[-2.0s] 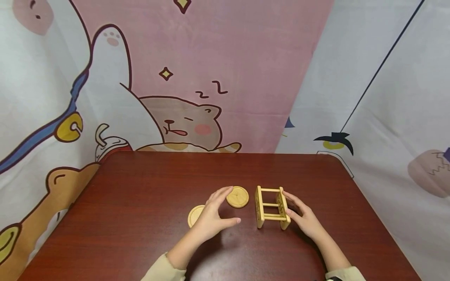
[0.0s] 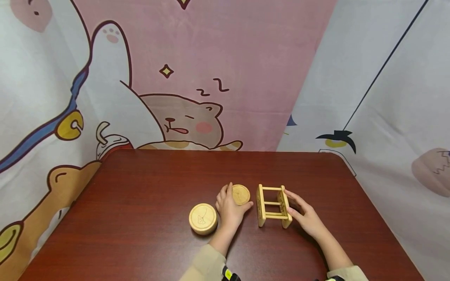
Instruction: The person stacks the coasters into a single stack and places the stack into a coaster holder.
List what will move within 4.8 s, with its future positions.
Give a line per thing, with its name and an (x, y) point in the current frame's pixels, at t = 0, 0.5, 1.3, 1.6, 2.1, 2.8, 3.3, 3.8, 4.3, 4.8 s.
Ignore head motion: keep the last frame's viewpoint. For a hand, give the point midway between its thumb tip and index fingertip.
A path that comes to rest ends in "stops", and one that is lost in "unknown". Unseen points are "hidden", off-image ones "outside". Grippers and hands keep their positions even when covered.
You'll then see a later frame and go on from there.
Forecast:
round wooden coaster: (240, 194) (239, 194) (240, 194) (240, 193) (242, 190) (247, 186) (244, 189) (240, 194) (234, 198) (225, 203)
left hand: (246, 193) (246, 193) (246, 192) (246, 191) (249, 189) (253, 185) (252, 188) (248, 192) (242, 198) (233, 203)

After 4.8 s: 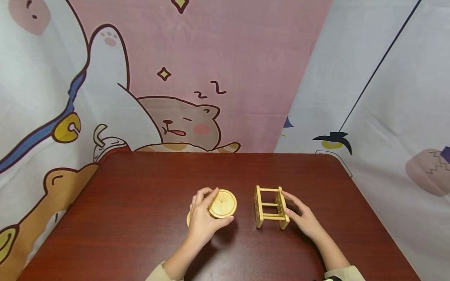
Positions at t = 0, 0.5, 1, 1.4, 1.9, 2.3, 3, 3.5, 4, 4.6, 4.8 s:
round wooden coaster: (222, 204) (214, 208) (208, 211) (203, 212) (200, 214) (200, 217) stops
left hand: (231, 204) (223, 209) (216, 212) (212, 213) (208, 215) (207, 218) (207, 220) (207, 219) (204, 216) (202, 216) (200, 217)
right hand: (289, 201) (288, 201) (289, 201) (289, 201) (289, 201) (289, 201) (289, 201) (290, 201) (297, 195) (284, 201) (274, 207)

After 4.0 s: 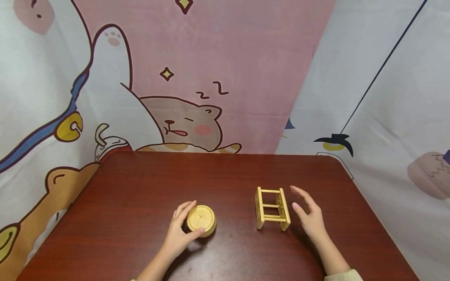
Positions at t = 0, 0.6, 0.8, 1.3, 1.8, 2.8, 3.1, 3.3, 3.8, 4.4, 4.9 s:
right hand: (298, 196) (286, 203) (276, 209) (248, 223) (230, 231) (217, 227) (216, 226) (215, 227) (213, 226) stops

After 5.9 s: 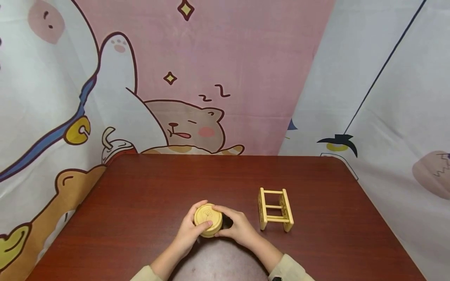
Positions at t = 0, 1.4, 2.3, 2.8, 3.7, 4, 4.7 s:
round wooden coaster: (207, 218) (212, 204) (218, 203) (223, 205) (228, 209) (229, 209) (234, 209)
stack of round wooden coasters: (208, 221) (216, 208) (225, 205) (230, 206) (236, 210) (238, 210) (243, 211)
left hand: (214, 213) (217, 199) (223, 198) (226, 202) (237, 206) (239, 207) (244, 207)
right hand: (218, 223) (230, 207) (235, 206) (238, 207) (242, 210) (243, 212) (248, 213)

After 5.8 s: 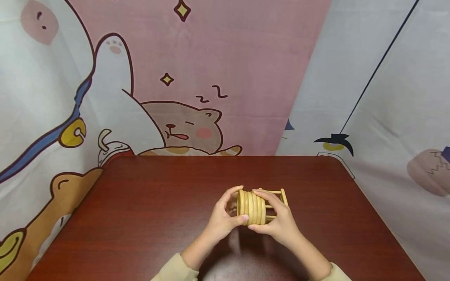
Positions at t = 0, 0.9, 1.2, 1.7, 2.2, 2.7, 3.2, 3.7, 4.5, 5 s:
round wooden coaster: (240, 207) (245, 206) (248, 203) (252, 200) (259, 199) (264, 198) stops
stack of round wooden coasters: (252, 208) (256, 206) (259, 203) (263, 200) (269, 199) (275, 197) (277, 196) (278, 197) stops
left hand: (251, 203) (257, 203) (259, 201) (264, 196) (271, 196) (277, 196) stops
right hand: (257, 210) (261, 207) (263, 204) (268, 202) (274, 201) (280, 200) stops

